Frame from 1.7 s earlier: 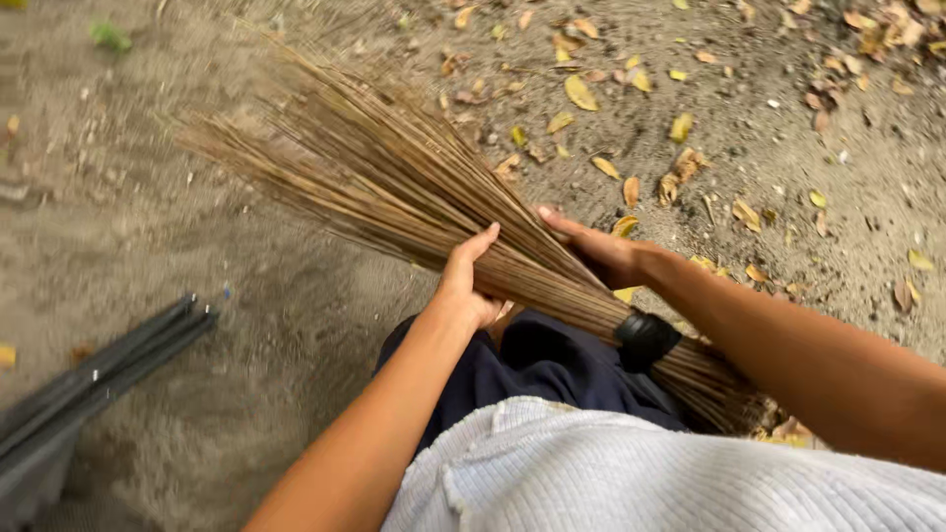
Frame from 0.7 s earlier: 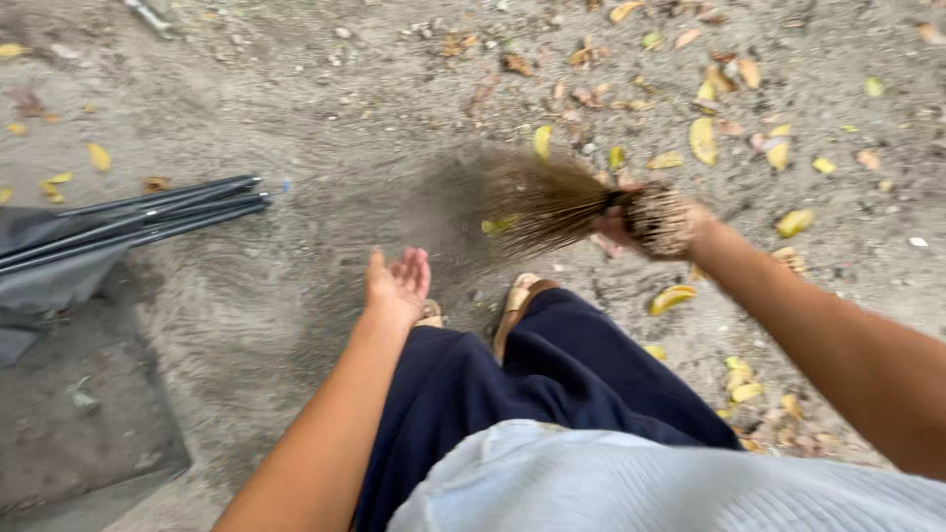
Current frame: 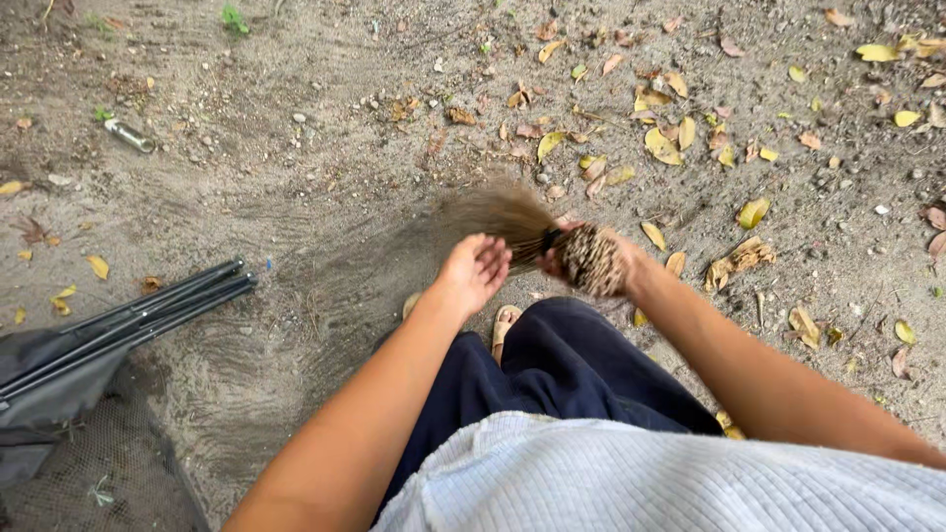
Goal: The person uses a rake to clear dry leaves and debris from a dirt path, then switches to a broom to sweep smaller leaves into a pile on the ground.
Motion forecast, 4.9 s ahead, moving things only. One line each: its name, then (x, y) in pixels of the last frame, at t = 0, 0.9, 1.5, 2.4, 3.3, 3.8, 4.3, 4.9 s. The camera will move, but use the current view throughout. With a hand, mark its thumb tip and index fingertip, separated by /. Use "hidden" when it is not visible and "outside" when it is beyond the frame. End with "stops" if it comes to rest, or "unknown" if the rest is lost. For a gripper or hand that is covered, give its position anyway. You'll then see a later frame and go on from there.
stick broom with black band: (540, 236) (283, 145) (430, 13) (449, 37) (480, 81) (473, 80) (412, 16) outside
left hand: (481, 239)/(490, 243) (285, 145)/(307, 170) (256, 90)/(280, 91) (422, 72)/(445, 90) (503, 56)/(512, 81) (498, 53)/(503, 74) outside/(426, 7) outside
right hand: (560, 227)/(544, 245) (253, 113)/(249, 137) outside/(452, 5) (472, 22)/(458, 24) (509, 72)/(496, 85) (498, 66)/(481, 88) outside/(404, 29) outside

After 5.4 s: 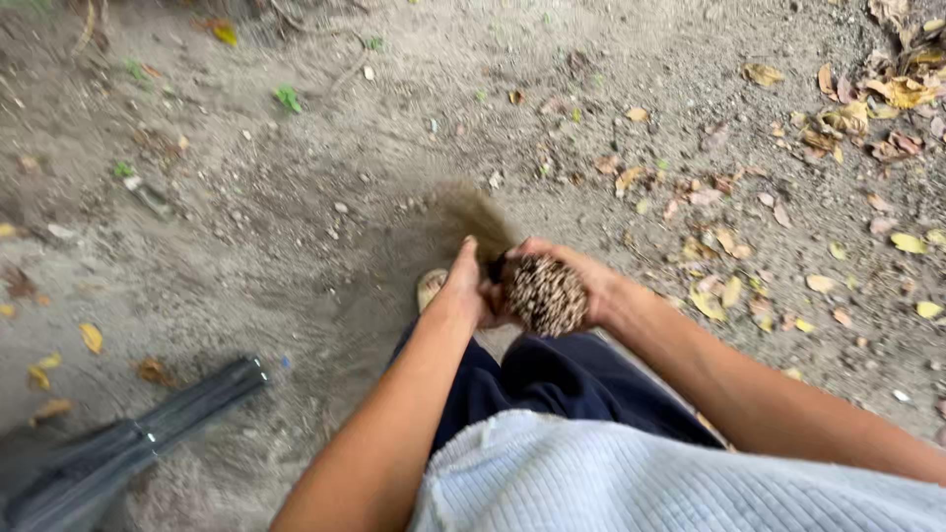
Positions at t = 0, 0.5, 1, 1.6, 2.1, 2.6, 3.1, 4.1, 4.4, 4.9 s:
stick broom with black band: (510, 266) (383, 167) (563, 138) (670, 96) (769, 47) outside outside outside outside outside
left hand: (483, 245)/(512, 266) (313, 179)/(327, 183) (404, 177)/(415, 177) (536, 149)/(551, 149) (590, 96)/(604, 102) (431, 24)/(452, 30) outside outside outside/(773, 8) outside
right hand: (520, 246)/(500, 266) (417, 170)/(398, 157) (532, 150)/(523, 166) (737, 90)/(715, 83) (767, 56)/(734, 82) outside outside outside outside outside

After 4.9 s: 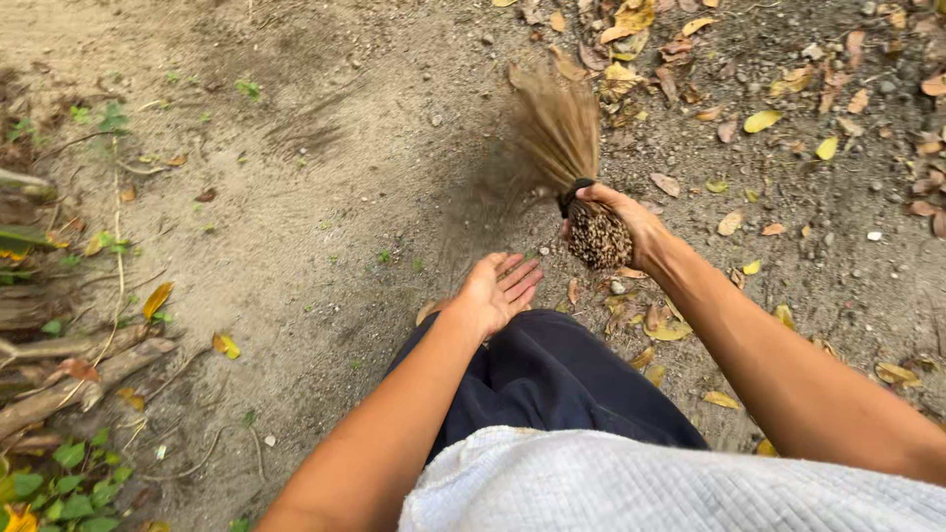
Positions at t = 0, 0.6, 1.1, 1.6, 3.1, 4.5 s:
stick broom with black band: (573, 174) (693, 305) (618, 62) (639, 271) (765, 229) outside
left hand: (504, 257)/(523, 254) (604, 189)/(620, 209) (539, 92)/(552, 129) (630, 184)/(608, 223) (668, 245)/(643, 287) outside
right hand: (582, 199)/(570, 210) (699, 307)/(672, 301) (640, 80)/(611, 72) (639, 277)/(622, 264) (745, 314)/(702, 302) outside

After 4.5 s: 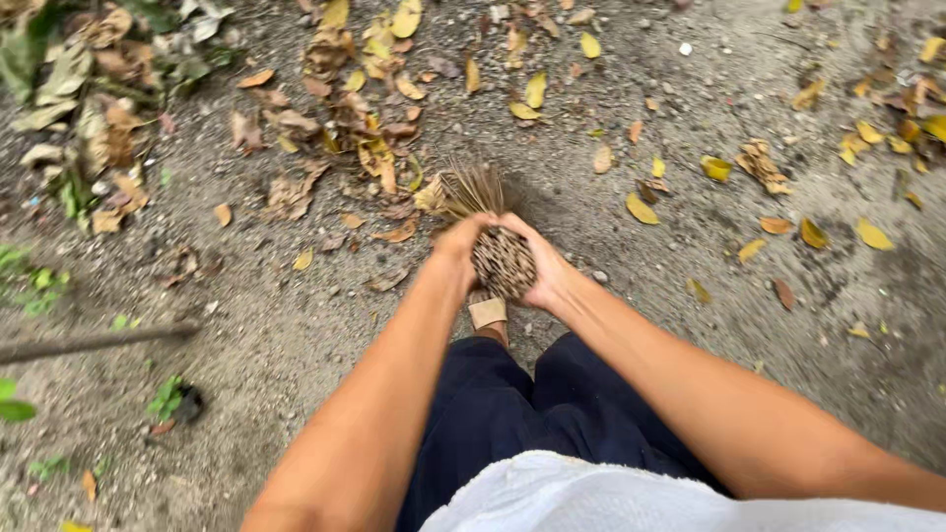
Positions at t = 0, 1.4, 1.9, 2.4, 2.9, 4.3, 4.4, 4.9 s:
stick broom with black band: (488, 229) (426, 139) (449, 215) (535, 393) (371, 175) (284, 35) (286, 29) outside
left hand: (496, 217)/(499, 217) (412, 144)/(419, 154) (442, 218)/(451, 217) (515, 394)/(517, 388) (487, 377)/(484, 360) (343, 109)/(350, 90) (331, 111)/(338, 94) (237, 182)/(268, 168)
right hand: (499, 218)/(492, 231) (398, 113)/(419, 114) (418, 164)/(490, 164) (525, 365)/(541, 355) (366, 159)/(376, 166) outside/(299, 20) outside/(301, 23) (134, 40)/(165, 56)

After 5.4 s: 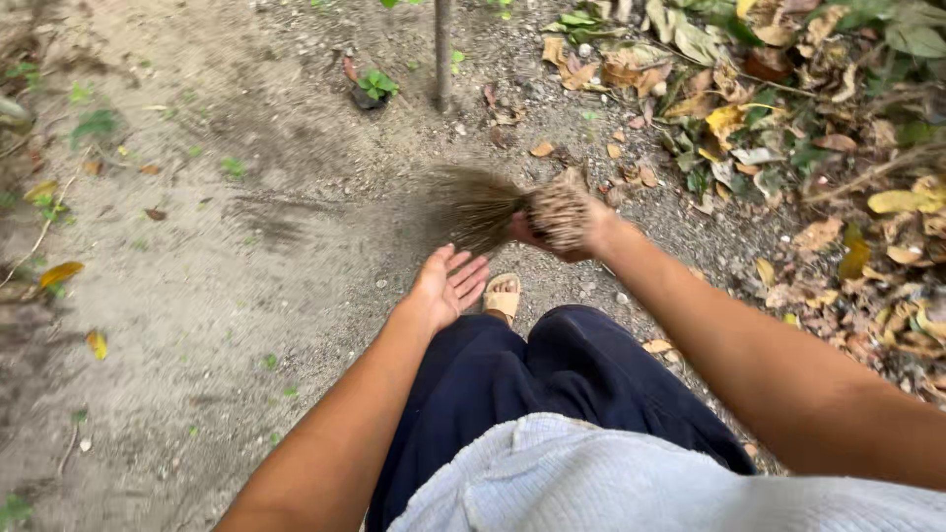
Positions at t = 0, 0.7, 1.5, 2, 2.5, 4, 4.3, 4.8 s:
stick broom with black band: (510, 210) (837, 374) (815, 450) (903, 441) (720, 514) outside outside outside
left hand: (448, 248)/(470, 252) (691, 309)/(688, 329) (738, 403)/(700, 409) (818, 360)/(753, 382) (769, 412)/(732, 423) outside outside outside
right hand: (556, 201)/(523, 214) (872, 433)/(807, 393) (844, 478)/(837, 438) (896, 474)/(873, 443) outside/(741, 509) outside outside outside

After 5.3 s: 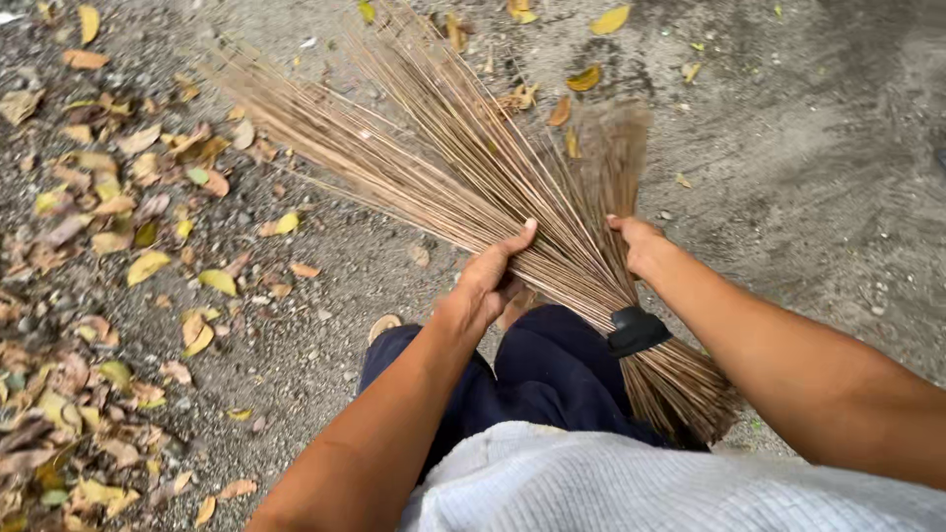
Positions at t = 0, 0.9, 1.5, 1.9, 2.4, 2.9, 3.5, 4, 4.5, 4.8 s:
stick broom with black band: (540, 244) (783, 225) (668, 131) (702, 90) outside outside outside outside outside outside
left hand: (531, 224)/(531, 235) (614, 189)/(620, 199) (581, 181)/(590, 189) (547, 127)/(557, 136) (564, 50)/(578, 92) outside outside outside outside outside
right hand: (602, 217)/(593, 223) (755, 210)/(746, 224) (681, 197)/(676, 175) (676, 105)/(672, 123) (665, 28)/(635, 39) outside outside outside outside outside

